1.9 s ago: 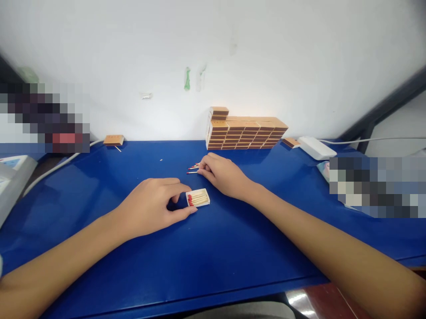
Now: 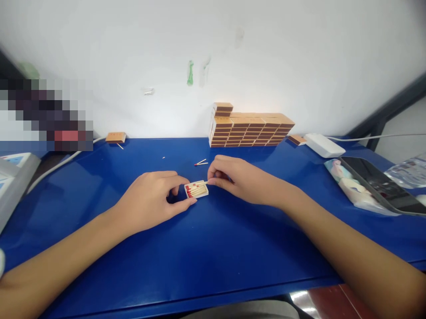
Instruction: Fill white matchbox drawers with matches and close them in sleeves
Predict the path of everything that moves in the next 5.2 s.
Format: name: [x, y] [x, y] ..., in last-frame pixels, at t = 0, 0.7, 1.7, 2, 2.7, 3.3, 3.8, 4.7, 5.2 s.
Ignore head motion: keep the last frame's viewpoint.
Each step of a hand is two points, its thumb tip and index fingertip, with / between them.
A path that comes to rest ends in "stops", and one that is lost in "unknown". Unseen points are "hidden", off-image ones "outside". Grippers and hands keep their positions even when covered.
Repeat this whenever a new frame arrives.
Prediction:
left hand: [193, 197]/[192, 191] [195, 201]/[192, 194] [156, 151]/[155, 150] [120, 147]/[118, 144] [118, 144]/[112, 148] [200, 185]/[197, 189] [200, 204]/[196, 192] [196, 199]/[199, 190] [125, 139]/[125, 125]
right hand: [210, 179]/[213, 183] [206, 167]/[202, 164] [199, 190]/[197, 187] [203, 187]/[200, 183] [207, 179]/[206, 183] [210, 173]/[212, 180] [217, 186]/[206, 192] [215, 197]/[197, 208] [210, 200]/[202, 191]

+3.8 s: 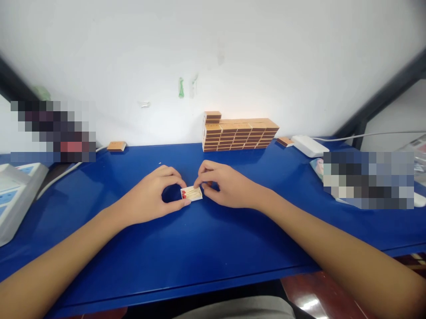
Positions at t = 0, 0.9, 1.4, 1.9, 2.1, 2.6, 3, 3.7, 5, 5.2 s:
white matchbox drawer: [192, 193] [191, 197] [192, 193] [195, 187] [197, 181] [199, 169] [196, 170] [194, 171] hidden hidden
orange matchbox sleeve: [116, 146] [116, 146] [116, 146] [125, 152] [129, 154] [174, 174] [176, 173] [178, 172] [179, 165] [179, 166]
left hand: [190, 202]/[187, 192] [186, 198]/[190, 191] [125, 147]/[125, 135] unknown
right hand: [206, 186]/[195, 192] [202, 196]/[187, 206] [199, 199]/[193, 191] [201, 193]/[195, 186] [204, 187]/[199, 180] [204, 177]/[203, 168] [202, 178]/[201, 169] [199, 181]/[198, 169] [192, 175]/[185, 169] [192, 175]/[187, 168]

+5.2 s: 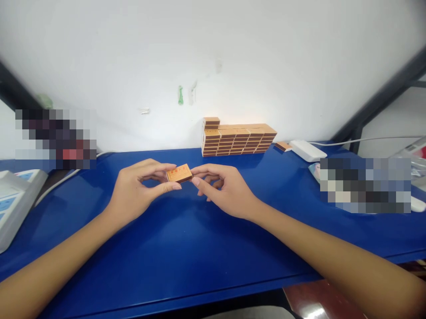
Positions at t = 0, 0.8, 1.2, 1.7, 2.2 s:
orange matchbox sleeve: [179, 174] [183, 195] [183, 188] stops
left hand: [183, 186]/[177, 168] [187, 213]/[183, 194] [177, 197]/[176, 189] [180, 197]/[179, 185] [180, 200]/[177, 188]
right hand: [192, 181]/[186, 174] [185, 205]/[172, 189] [194, 190]/[193, 177] [200, 184]/[200, 186] [206, 166]/[203, 164]

